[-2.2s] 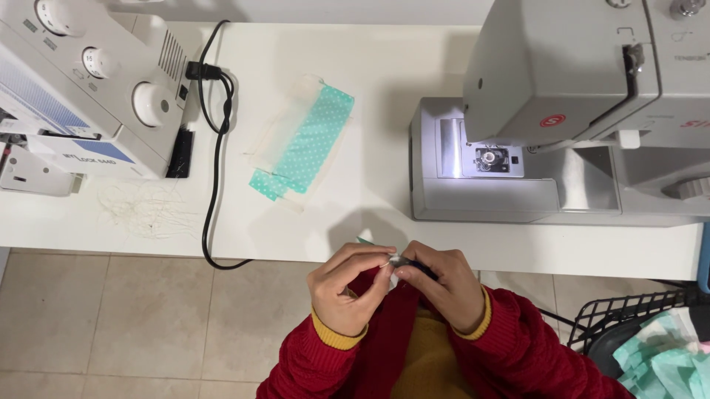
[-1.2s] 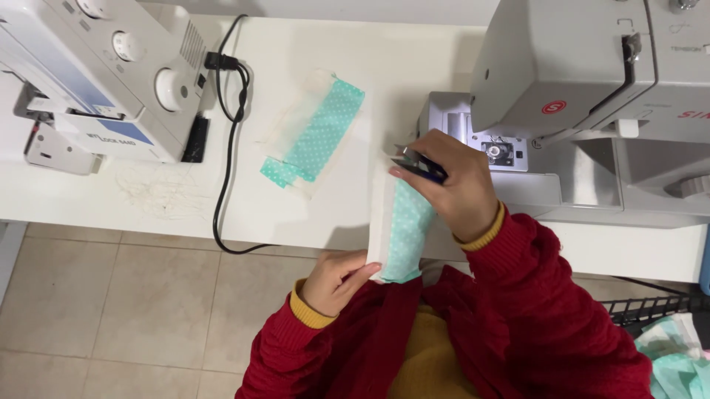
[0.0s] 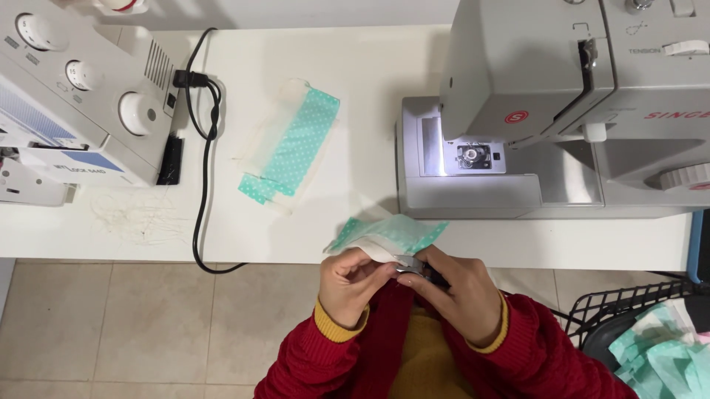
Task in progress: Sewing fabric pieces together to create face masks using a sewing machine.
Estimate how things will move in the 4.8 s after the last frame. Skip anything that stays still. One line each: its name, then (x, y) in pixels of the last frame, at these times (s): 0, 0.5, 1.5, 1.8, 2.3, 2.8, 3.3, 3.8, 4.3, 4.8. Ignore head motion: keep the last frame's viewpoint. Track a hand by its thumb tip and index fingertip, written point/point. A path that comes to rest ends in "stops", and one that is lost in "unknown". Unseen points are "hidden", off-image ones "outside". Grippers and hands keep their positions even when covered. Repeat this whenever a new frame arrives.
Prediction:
teal and white dotted fabric piece: (388, 236) (393, 237) (417, 248) (478, 340) (677, 346) stops
black thread snips: (419, 269) (417, 266) (525, 278) hidden hidden hidden (525, 269) (508, 248) (524, 243) (524, 243)
left hand: (391, 268)/(393, 253) (388, 265)/(392, 253) (407, 298)/(422, 287) (436, 286)/(454, 278) (281, 194)/(290, 183) (393, 203)/(392, 199) (381, 144)/(384, 136) (364, 172)/(368, 162) (187, 212)/(194, 194) (252, 173)/(257, 169)
right hand: (404, 280)/(415, 257) (404, 278)/(412, 262) (493, 279)/(499, 248) (532, 362)/(533, 347) unknown

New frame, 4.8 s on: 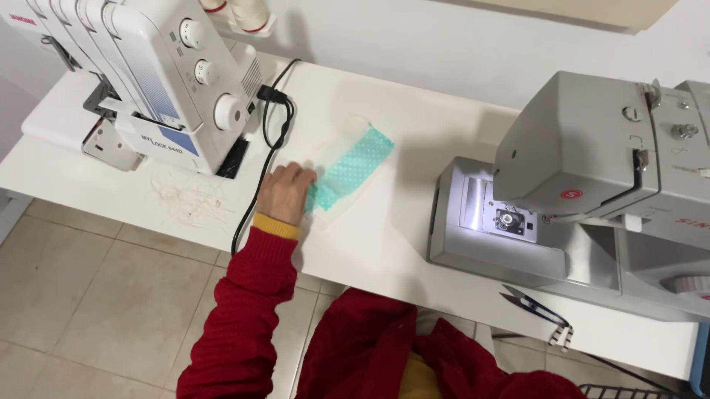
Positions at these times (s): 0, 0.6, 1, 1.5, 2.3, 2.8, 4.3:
teal and white dotted fabric piece: (347, 170) (369, 274) (414, 284) (425, 279) (440, 283) (455, 295) (501, 286)
left hand: (302, 182)/(308, 180) (397, 260)/(407, 253) (420, 295)/(427, 264) (445, 285)/(450, 273) (468, 277)/(468, 267) (479, 286)/(482, 278) (456, 192)/(459, 190)
right hand: outside (434, 275)/(439, 215) (439, 277)/(442, 265) (459, 280)/(464, 272) (474, 278)/(491, 274) (507, 307)/(521, 287) (540, 279)/(544, 270)

